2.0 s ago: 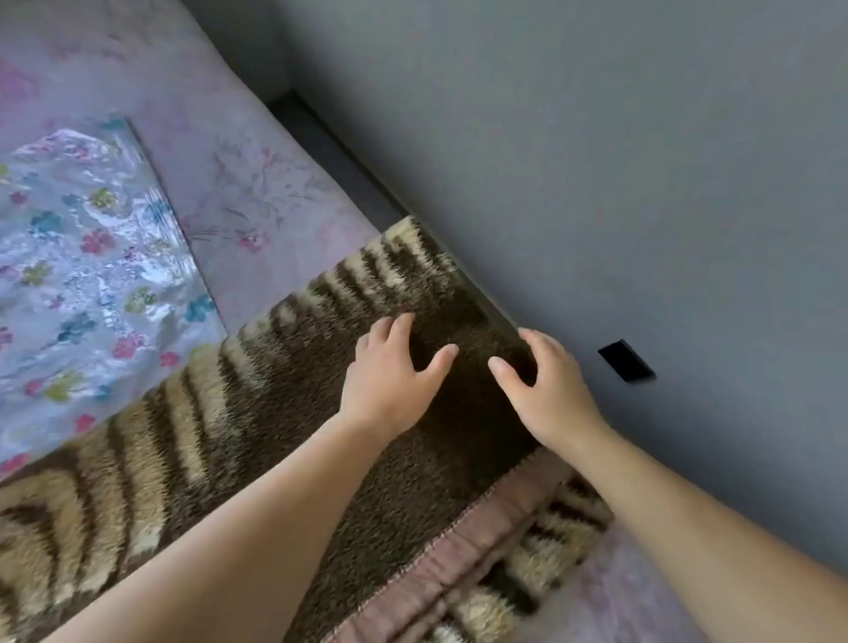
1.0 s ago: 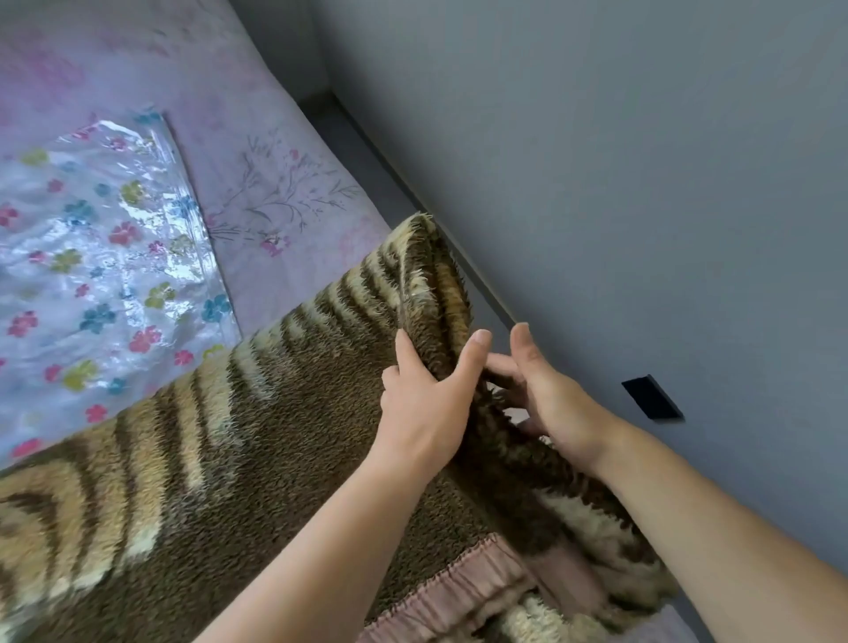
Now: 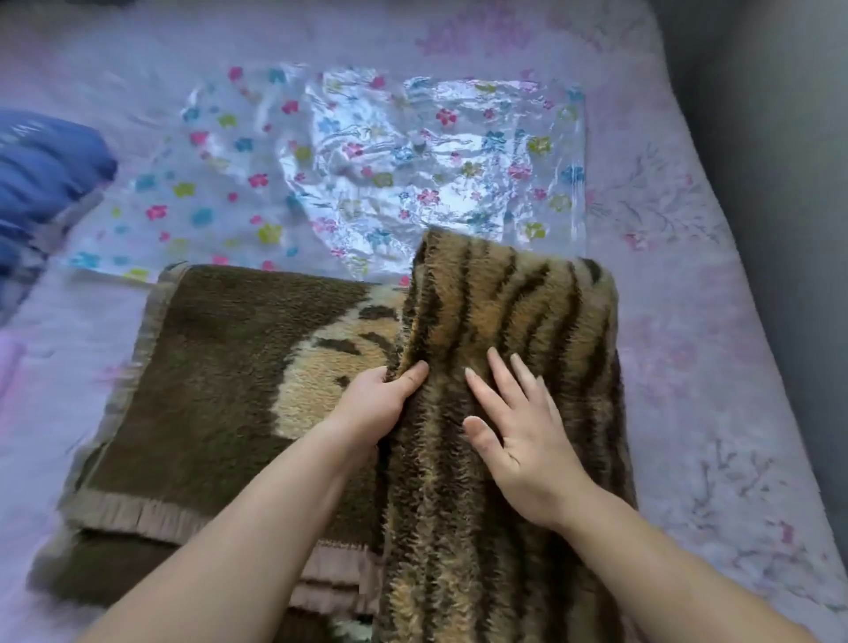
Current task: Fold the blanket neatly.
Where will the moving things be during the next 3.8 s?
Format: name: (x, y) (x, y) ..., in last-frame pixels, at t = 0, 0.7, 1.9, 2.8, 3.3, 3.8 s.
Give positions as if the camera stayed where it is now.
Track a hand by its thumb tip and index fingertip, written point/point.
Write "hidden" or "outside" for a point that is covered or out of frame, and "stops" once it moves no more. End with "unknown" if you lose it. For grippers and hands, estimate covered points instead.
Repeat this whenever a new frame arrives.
brown tiger-striped blanket: (378, 444) (310, 410) (290, 415) (307, 437) (555, 513) (540, 495)
left hand: (429, 365)/(431, 386) (218, 335)/(204, 349) (141, 352)/(150, 357) (191, 341)/(165, 330) (468, 368)/(411, 330) (352, 449)/(252, 490)
right hand: (470, 418)/(466, 367) (265, 402)/(292, 363) (197, 396)/(222, 349) (437, 384)/(472, 381) (708, 558)/(762, 578) (559, 360)/(588, 329)

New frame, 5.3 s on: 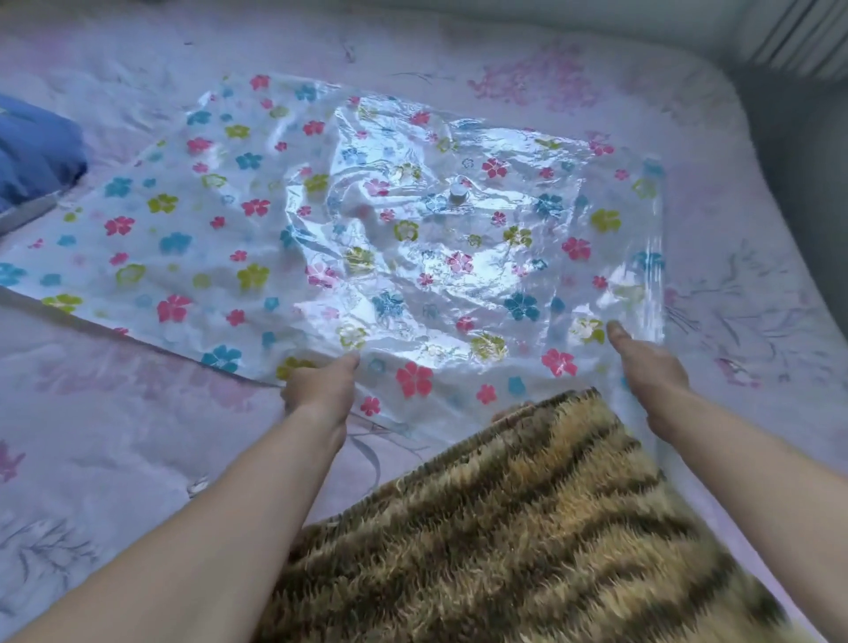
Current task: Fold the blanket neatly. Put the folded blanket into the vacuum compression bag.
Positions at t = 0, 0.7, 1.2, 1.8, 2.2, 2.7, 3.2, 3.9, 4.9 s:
brown tiger-striped blanket: (530, 557) (530, 557) (530, 557) (530, 557) (530, 557) (530, 557) (530, 557) (530, 557) outside
clear floral vacuum compression bag: (371, 245) (347, 214) (329, 244) (305, 264) (315, 261) (302, 257) (307, 269) (290, 282) (288, 281)
left hand: (354, 350)/(326, 371) (342, 275)/(262, 252) (384, 378)/(367, 333) (361, 387)/(323, 346) (331, 410)/(307, 343) (344, 472)/(319, 390) (342, 483)/(345, 469) (326, 467)/(328, 482) outside
right hand: (613, 317)/(619, 344) (515, 243)/(500, 278) (465, 315)/(473, 354) (408, 354)/(420, 341) (407, 383)/(418, 379) (410, 411)/(416, 402) (411, 398)/(426, 396) (479, 445)/(486, 411) (596, 492)/(583, 480)

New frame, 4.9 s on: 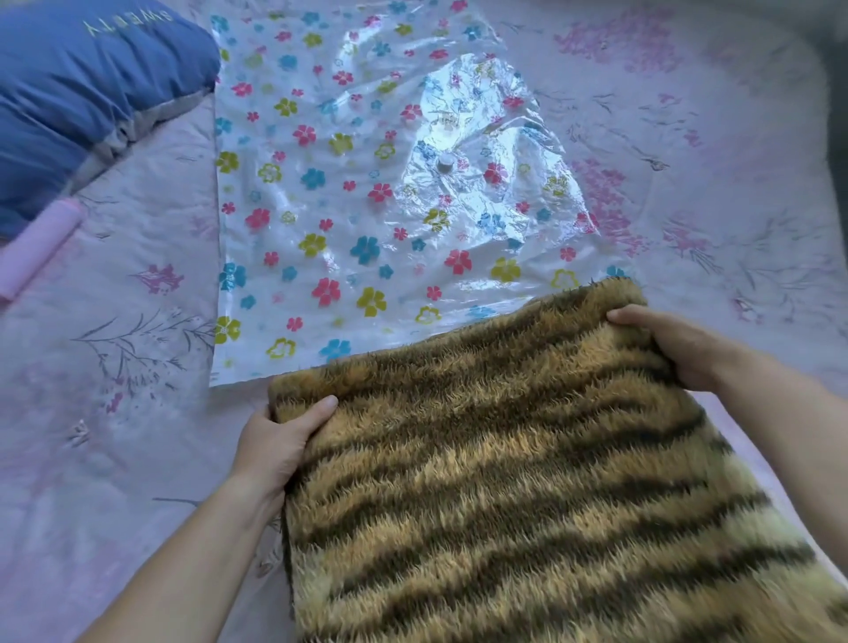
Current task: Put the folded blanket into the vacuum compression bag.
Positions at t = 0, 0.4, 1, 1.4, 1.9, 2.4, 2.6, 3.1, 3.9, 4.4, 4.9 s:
brown tiger-striped blanket: (523, 491) (515, 491) (568, 541) (570, 540) (545, 515) (544, 497) (543, 494) (559, 487) (539, 427) (512, 399) (499, 373)
clear floral vacuum compression bag: (378, 186) (378, 186) (378, 186) (378, 186) (378, 186) (378, 186) (378, 186) (386, 183) (385, 160) (386, 155) (387, 152)
left hand: (338, 403)/(320, 405) (360, 389)/(340, 386) (463, 369)/(440, 372) (421, 329)/(508, 376) (388, 332)/(472, 384) (404, 342)/(408, 352) (389, 368)/(391, 336) (392, 315)/(393, 319) (407, 230)/(408, 240) (401, 224)/(396, 229) (391, 208)/(388, 214)
right hand: (600, 331)/(592, 342) (577, 340)/(598, 326) (520, 363)/(551, 370) (474, 408)/(544, 341) (434, 388)/(552, 346) (468, 386)/(537, 352) (471, 386)/(542, 350) (478, 390)/(551, 348) (448, 303)/(516, 279) (415, 270)/(487, 245) (426, 234)/(497, 191)

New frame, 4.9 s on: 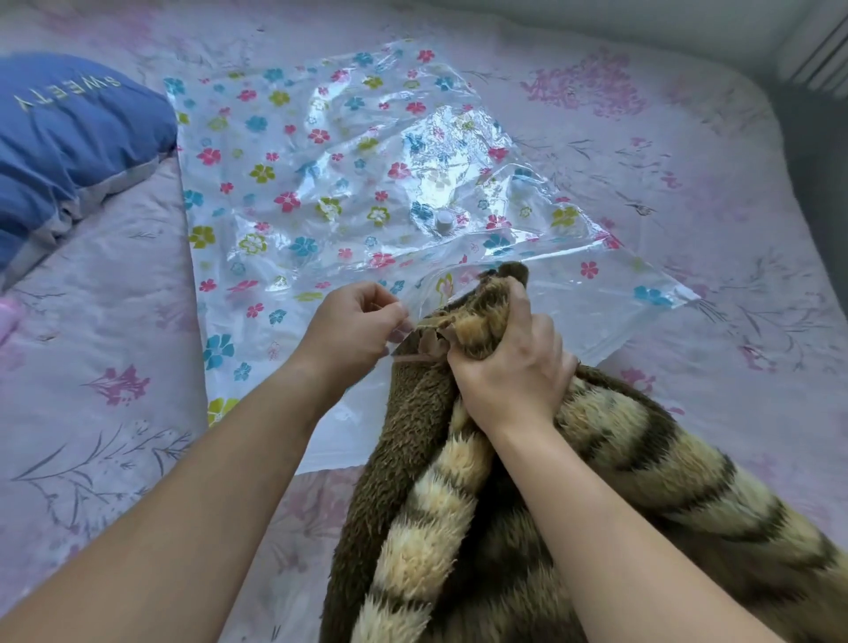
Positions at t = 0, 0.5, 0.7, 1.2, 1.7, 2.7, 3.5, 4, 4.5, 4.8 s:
brown tiger-striped blanket: (543, 491) (538, 492) (542, 488) (524, 463) (527, 467) (528, 448) (521, 448) (503, 448) (498, 456) (498, 456)
clear floral vacuum compression bag: (378, 225) (376, 226) (377, 223) (372, 214) (377, 214) (376, 203) (385, 209) (383, 236) (396, 235) (398, 242)
left hand: (400, 308)/(400, 319) (413, 310)/(420, 317) (410, 303)/(416, 314) (412, 278)/(415, 289) (427, 280)/(414, 299) (428, 310)/(412, 321) (424, 312)/(403, 318) (455, 377)/(443, 379) (398, 376)/(332, 321) (379, 412)/(319, 367)
right hand: (443, 333)/(516, 279) (438, 369)/(501, 308) (459, 338)/(507, 297) (415, 314)/(479, 262) (417, 345)/(454, 285) (436, 416)/(437, 358) (324, 409)/(316, 389) (493, 455)/(477, 421) (573, 302)/(590, 292) (581, 323)/(596, 306)

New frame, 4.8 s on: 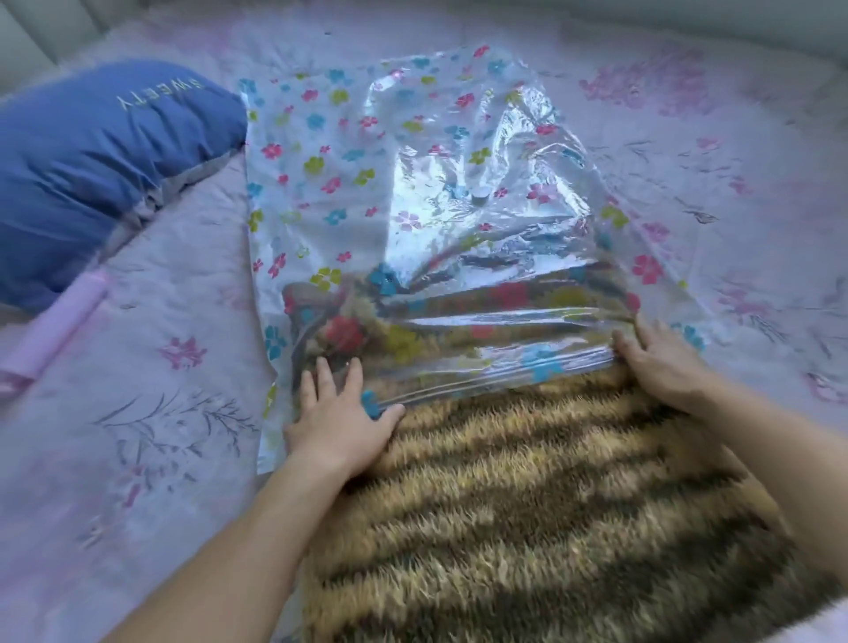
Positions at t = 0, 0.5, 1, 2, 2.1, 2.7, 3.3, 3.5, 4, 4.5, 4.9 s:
brown tiger-striped blanket: (517, 451) (517, 451) (517, 451) (517, 451) (517, 451) (517, 451) (530, 460) (530, 455) (534, 442) stops
clear floral vacuum compression bag: (437, 239) (419, 225) (422, 244) (444, 270) (438, 270) (437, 295) (446, 271) (439, 272) (430, 290) (435, 283) (437, 297)
left hand: (402, 400)/(351, 352) (362, 362)/(360, 366) (373, 405)/(369, 367) (338, 405)/(307, 414) (344, 410)/(311, 423) (344, 471)/(334, 464) (337, 426)/(352, 428) (321, 430)/(356, 434) (336, 446)/(351, 438) (339, 447)/(351, 440) (350, 455)/(361, 448)
right hand: (616, 331)/(637, 316) (445, 411)/(434, 392) (603, 316)/(625, 308) (648, 373)/(674, 404) (645, 377)/(661, 396) (664, 414)/(683, 428) (416, 562)/(437, 477) outside/(383, 551) (391, 592)/(372, 521) outside/(378, 582) outside/(366, 566)

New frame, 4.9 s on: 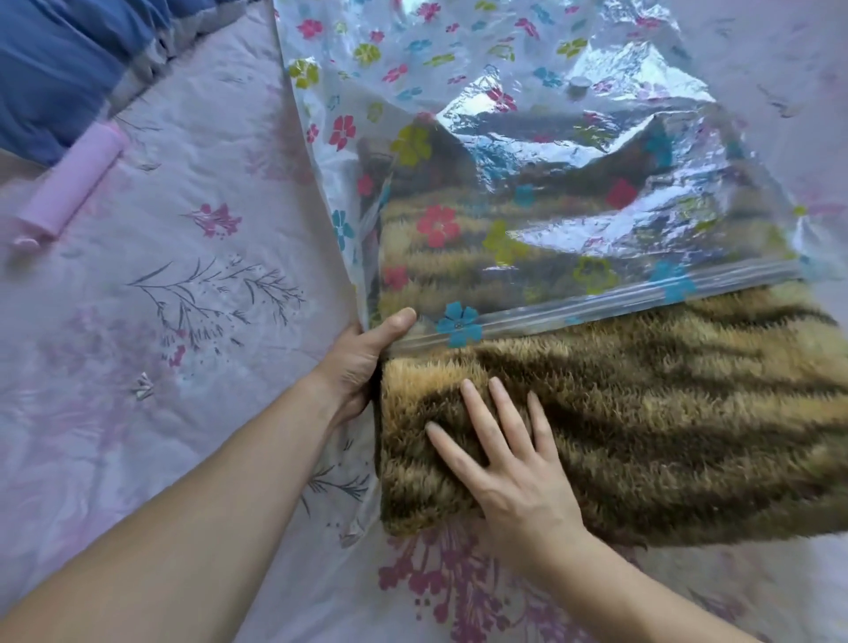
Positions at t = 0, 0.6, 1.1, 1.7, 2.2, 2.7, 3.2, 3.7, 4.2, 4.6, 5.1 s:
brown tiger-striped blanket: (590, 325) (600, 293) (599, 260) (573, 252) (534, 253) (545, 248) (541, 246) (547, 236) (531, 212) (538, 211) (523, 210)
clear floral vacuum compression bag: (523, 146) (537, 121) (535, 99) (562, 58) (580, 65) (628, 69) (640, 65) (650, 61) (668, 61) (666, 61) (645, 57)
left hand: (417, 315)/(417, 319) (407, 267)/(435, 291) (417, 280)/(435, 303) (599, 211)/(599, 194) (771, 208)/(759, 184) (780, 204)/(770, 191) (797, 199)/(782, 204) (800, 202)/(782, 209) (827, 202)/(811, 212) (822, 203)/(807, 210) (817, 204)/(791, 155)
right hand: (481, 491)/(435, 417) (451, 468)/(431, 368) (467, 378)/(426, 334) (699, 281)/(708, 258) (808, 255)/(768, 268) (812, 227)/(755, 252) (795, 252)/(781, 264) outside/(772, 277) (793, 230)/(781, 236) (833, 259)/(787, 275) outside/(816, 239)

